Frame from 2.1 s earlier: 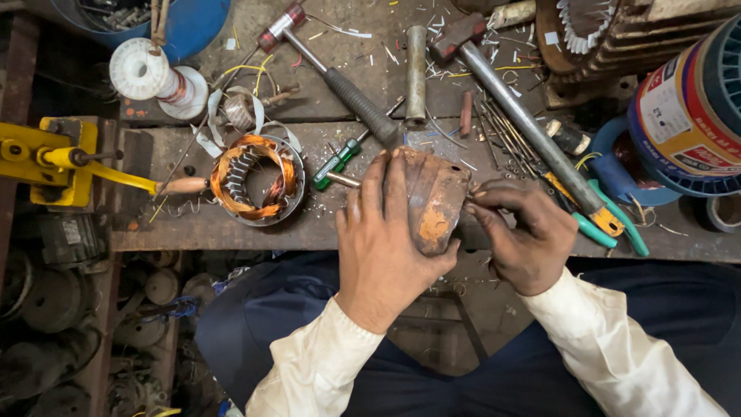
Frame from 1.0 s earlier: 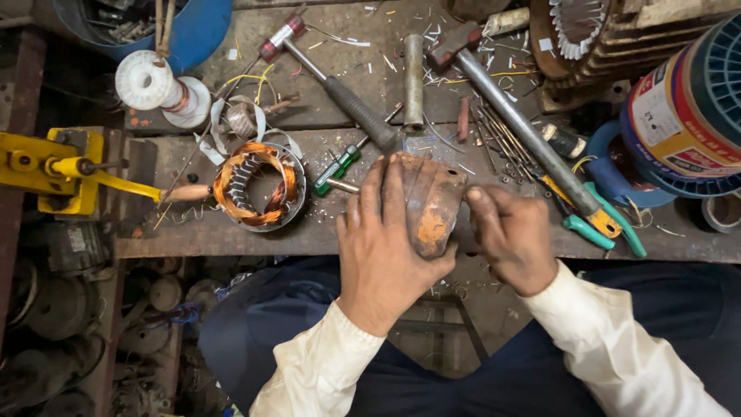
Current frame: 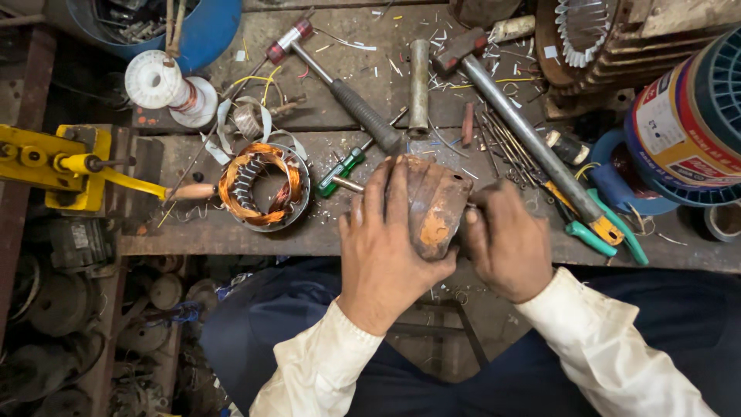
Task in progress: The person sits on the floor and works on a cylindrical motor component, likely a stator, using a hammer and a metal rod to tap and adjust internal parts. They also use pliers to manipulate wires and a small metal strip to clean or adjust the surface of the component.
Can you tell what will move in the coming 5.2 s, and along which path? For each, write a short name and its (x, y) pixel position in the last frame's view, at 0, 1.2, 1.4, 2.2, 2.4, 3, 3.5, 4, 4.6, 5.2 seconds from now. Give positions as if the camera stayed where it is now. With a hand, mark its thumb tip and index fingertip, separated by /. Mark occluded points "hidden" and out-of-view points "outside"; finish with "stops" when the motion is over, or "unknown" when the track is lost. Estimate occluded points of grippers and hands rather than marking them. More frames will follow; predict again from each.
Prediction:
right hand: (472, 210)/(477, 208) (469, 219)/(479, 209) (469, 217)/(475, 216) (474, 216)/(480, 204) (471, 215)/(478, 205) (472, 205)/(476, 202) (475, 209)/(476, 203) (468, 209)/(470, 223) (474, 209)/(485, 207) (473, 204)/(479, 205)

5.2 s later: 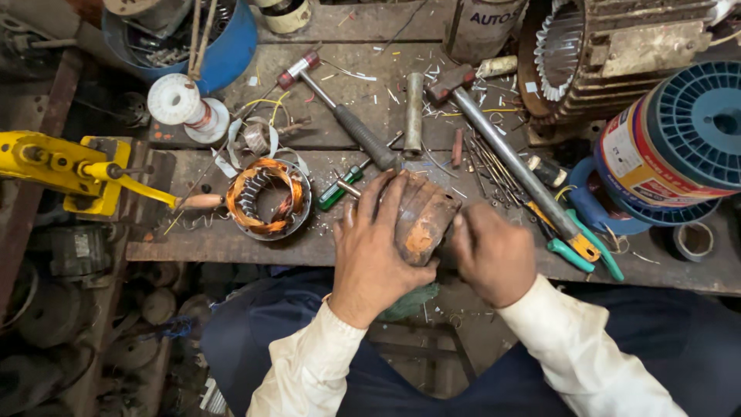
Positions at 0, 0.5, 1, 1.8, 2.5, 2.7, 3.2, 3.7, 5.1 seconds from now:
left hand: (433, 270)/(400, 177) (428, 270)/(397, 176) (429, 273)/(399, 179) (431, 273)/(400, 179) (430, 275)/(400, 180) (428, 275)/(399, 178) (437, 267)/(396, 177) (432, 271)/(392, 176) (388, 258)/(419, 201)
right hand: (459, 221)/(465, 223) (460, 218)/(462, 227) (457, 225)/(462, 222) (456, 229)/(461, 222) (455, 236)/(461, 224) (452, 233)/(456, 225) (459, 231)/(464, 215) (463, 223)/(463, 225) (514, 191)/(527, 183)

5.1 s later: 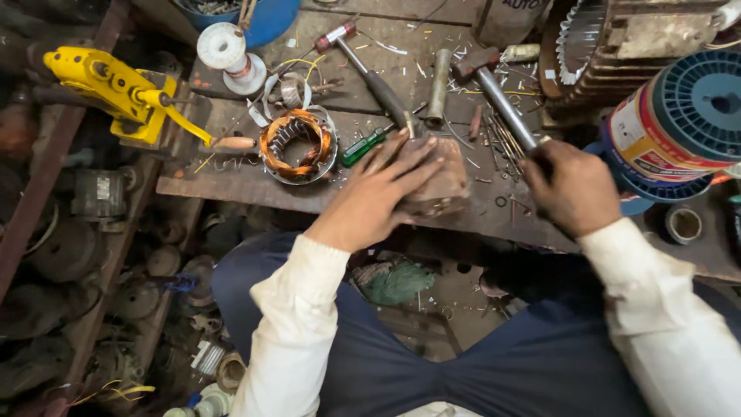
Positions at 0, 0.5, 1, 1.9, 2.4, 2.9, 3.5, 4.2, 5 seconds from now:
rusty cylindrical motor: (431, 177) (400, 178) (408, 177) (410, 177) (409, 174) (409, 176) stops
left hand: (399, 213)/(436, 156) (407, 203)/(361, 147) (421, 219)/(366, 140) (421, 218)/(374, 138) (433, 209)/(377, 141) (426, 205)/(382, 144) (426, 203)/(381, 143) (398, 219)/(392, 137) (404, 225)/(391, 146)
right hand: (520, 164)/(532, 158) (448, 218)/(444, 191) (438, 222)/(443, 214) (444, 223)/(446, 221) (437, 232)/(441, 217) (433, 237)/(442, 225) (438, 232)/(441, 220) (512, 193)/(522, 190) (490, 178)/(504, 181)

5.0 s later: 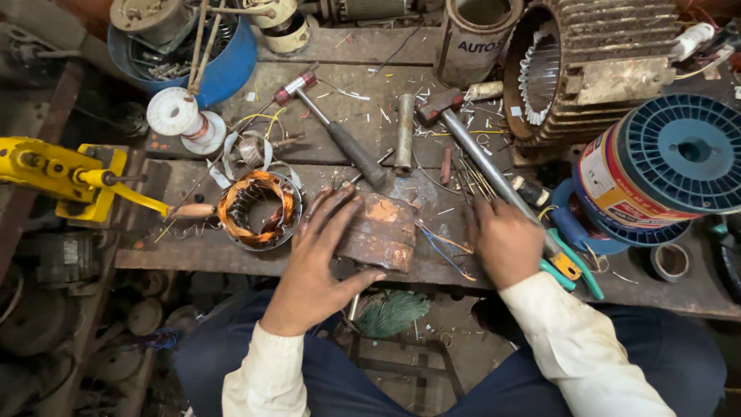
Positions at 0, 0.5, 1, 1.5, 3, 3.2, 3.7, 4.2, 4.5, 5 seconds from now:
rusty cylindrical motor: (375, 232) (383, 233) (365, 223) (364, 220) (390, 222) (396, 224) (404, 234) (405, 235) (403, 233) (403, 242)
long thin bolt: hidden hidden (501, 211) (433, 222) (427, 246) (436, 254) (441, 267) (444, 261) (442, 254) (449, 271)
left hand: (380, 278)/(358, 200) (386, 278)/(397, 186) (368, 221)/(334, 178) (363, 212)/(324, 178) (415, 244)/(351, 192) (419, 250)/(356, 193) (425, 265)/(364, 207) (424, 269)/(367, 205) (422, 266)/(364, 206) (434, 286)/(345, 216)
right hand: (470, 211)/(484, 213) (462, 206)/(482, 205) (499, 234)/(515, 224) (468, 243)/(471, 231) (443, 265)/(447, 260) (443, 270)/(450, 260) (451, 282)/(462, 284) (453, 275)/(465, 279) (452, 267)/(457, 293) (501, 271)/(518, 253)

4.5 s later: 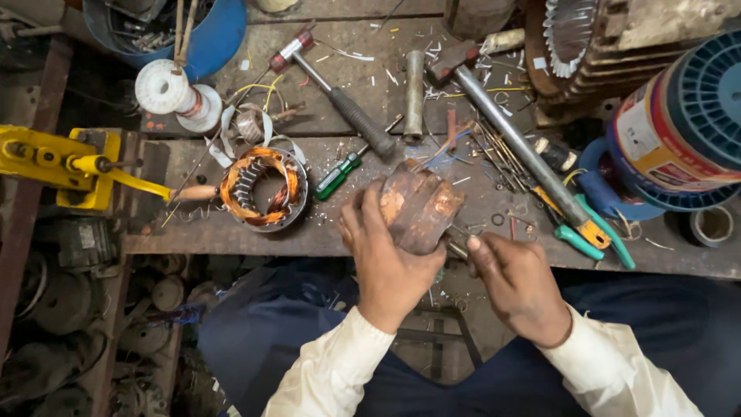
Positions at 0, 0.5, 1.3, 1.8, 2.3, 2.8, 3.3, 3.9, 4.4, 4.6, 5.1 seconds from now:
rusty cylindrical motor: (418, 211) (418, 221) (414, 219) (413, 217) (415, 218) (403, 203) (406, 199) (409, 194) (418, 217) (421, 218) (397, 208)
green-handled pliers: (580, 224) (580, 224) (597, 238) (589, 249) (624, 294) (625, 278) (540, 249) (532, 259) (579, 233) (662, 225) (565, 191)
long thin bolt: (461, 231) (470, 250) (471, 245) (471, 244) (474, 243) hidden hidden hidden hidden hidden hidden
left hand: (439, 245)/(374, 183) (453, 266)/(352, 195) (443, 253)/(360, 195) (443, 254)/(362, 197) (445, 252)/(364, 194) (414, 214)/(368, 156) (407, 210)/(369, 143) (416, 224)/(374, 148) (430, 258)/(382, 174) (426, 267)/(396, 176) (380, 217)/(358, 160)
right hand: (473, 245)/(478, 272) (527, 248)/(547, 228) (589, 254)/(612, 223) (623, 242)/(608, 251) (651, 314)/(650, 303) (568, 241)/(639, 210) (523, 234)/(549, 218) (509, 216)/(530, 204) (574, 228)/(600, 191) (618, 202)/(670, 181) (548, 215)/(586, 163)

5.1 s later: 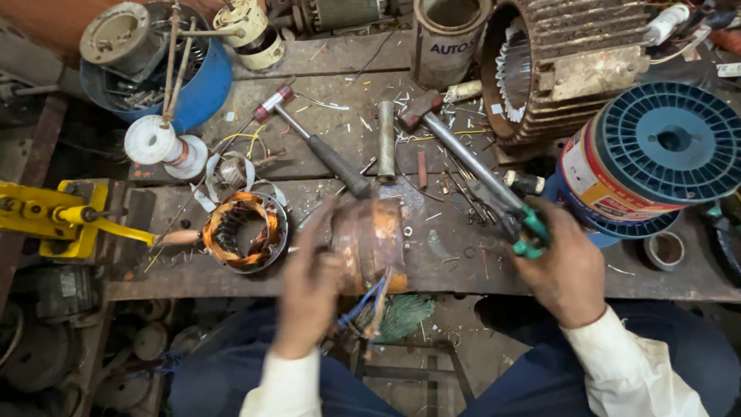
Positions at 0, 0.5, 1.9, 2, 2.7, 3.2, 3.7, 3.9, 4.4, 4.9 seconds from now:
green-handled pliers: (519, 225) (444, 253) (416, 231) stops
left hand: (352, 254)/(331, 203) (387, 248)/(329, 192) (382, 247)/(332, 196) stops
right hand: (508, 247)/(533, 199) (446, 277)/(460, 233) (425, 246)/(423, 233) (425, 246)/(421, 233) (418, 249)/(416, 235) (415, 245)/(418, 235) (487, 249)/(491, 240) (508, 253)/(515, 248) (476, 224)/(468, 213) (476, 228)/(473, 219)

